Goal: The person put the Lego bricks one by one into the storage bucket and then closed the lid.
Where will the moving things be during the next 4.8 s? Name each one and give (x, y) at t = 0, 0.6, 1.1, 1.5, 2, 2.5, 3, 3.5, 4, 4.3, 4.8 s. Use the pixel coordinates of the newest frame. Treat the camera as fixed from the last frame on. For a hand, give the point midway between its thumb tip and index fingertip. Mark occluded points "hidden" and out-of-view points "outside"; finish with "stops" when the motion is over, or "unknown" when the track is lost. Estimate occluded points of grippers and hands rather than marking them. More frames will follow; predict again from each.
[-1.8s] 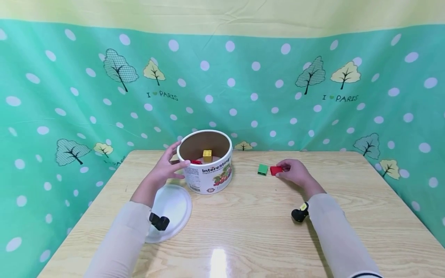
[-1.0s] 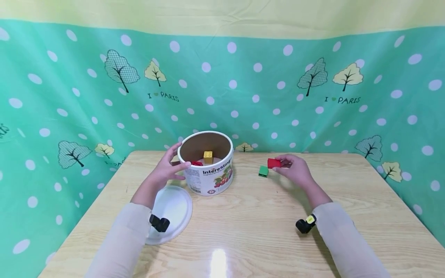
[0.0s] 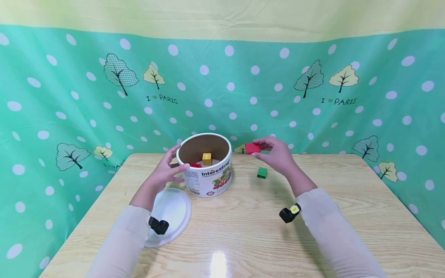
red Lego brick: (252, 148) (244, 141) (236, 137) (230, 136) (218, 138) (215, 138) hidden hidden hidden hidden hidden
right hand: (251, 149) (243, 142) (235, 137) (227, 136) (215, 138) (213, 136) (213, 136) (219, 137) (230, 145) (237, 151) (249, 158)

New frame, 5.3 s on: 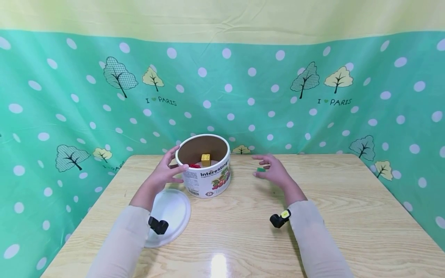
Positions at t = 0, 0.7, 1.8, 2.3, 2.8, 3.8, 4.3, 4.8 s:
green Lego brick: (261, 170) (260, 172) (260, 174) (260, 173) (257, 168) (243, 150) (235, 142) (225, 138)
right hand: (251, 166) (258, 172) (259, 175) (259, 175) (256, 169) (242, 151) (233, 143) (223, 140)

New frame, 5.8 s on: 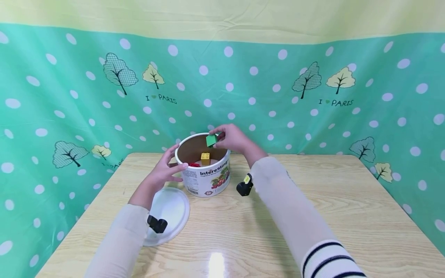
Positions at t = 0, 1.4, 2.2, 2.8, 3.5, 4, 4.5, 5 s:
green Lego brick: (211, 141) (206, 163) stops
right hand: (209, 141) (226, 148) (238, 168) (230, 180) (216, 190) (201, 198) (193, 201) (186, 212)

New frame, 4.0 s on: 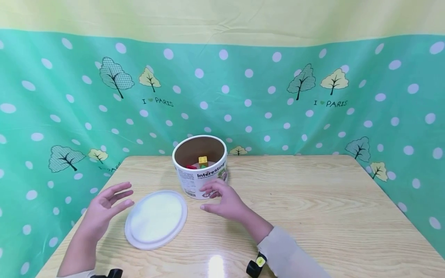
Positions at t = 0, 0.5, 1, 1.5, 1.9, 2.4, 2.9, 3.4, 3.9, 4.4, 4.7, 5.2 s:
round white bucket lid: (156, 219) (156, 219) (156, 219) (156, 219) (156, 221) (157, 215) (160, 209) (168, 196) (178, 175) (187, 161) (191, 153) (194, 145)
left hand: (126, 193) (119, 203) (120, 212) (123, 219) (124, 220) (122, 215) (123, 208) (133, 194) (142, 179) (151, 167) (157, 160) (165, 153)
right hand: (197, 200) (190, 203) (183, 214) (182, 216) (181, 217) (182, 210) (189, 203) (201, 190) (215, 176) (218, 161) (219, 156) (221, 148)

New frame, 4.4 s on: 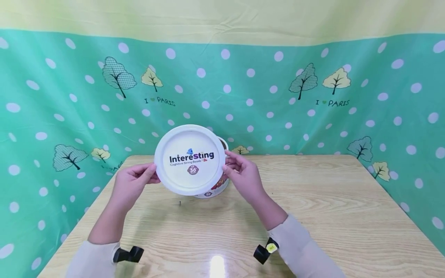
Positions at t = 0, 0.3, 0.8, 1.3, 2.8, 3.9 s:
round white bucket lid: (190, 160) (193, 152) (197, 144) (200, 146) (201, 150) (202, 152)
left hand: (153, 166) (160, 159) (167, 152) (172, 152) (177, 154) (178, 155)
right hand: (219, 161) (221, 155) (222, 148) (221, 147) (218, 152) (218, 152)

